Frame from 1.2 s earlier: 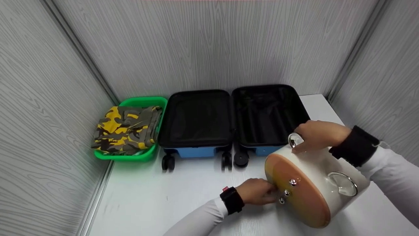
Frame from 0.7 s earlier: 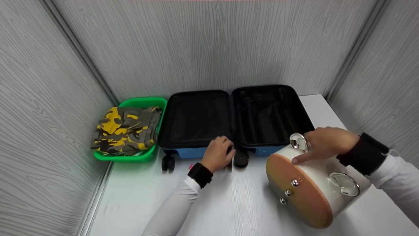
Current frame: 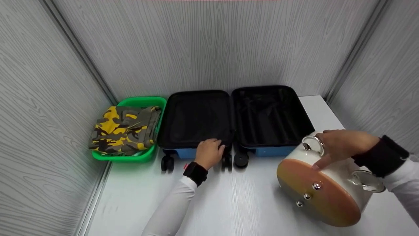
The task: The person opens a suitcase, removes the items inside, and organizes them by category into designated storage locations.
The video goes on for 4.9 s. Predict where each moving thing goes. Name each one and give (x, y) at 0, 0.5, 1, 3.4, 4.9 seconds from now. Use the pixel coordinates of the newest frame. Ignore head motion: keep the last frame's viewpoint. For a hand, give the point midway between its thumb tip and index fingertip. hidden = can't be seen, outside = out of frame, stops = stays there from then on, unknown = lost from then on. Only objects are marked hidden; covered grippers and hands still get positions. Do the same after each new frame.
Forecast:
cream cosmetic organizer case with orange front: (327, 182) (334, 178) (338, 185) hidden (347, 115)
right hand: (314, 155) (320, 156) (326, 163) unknown

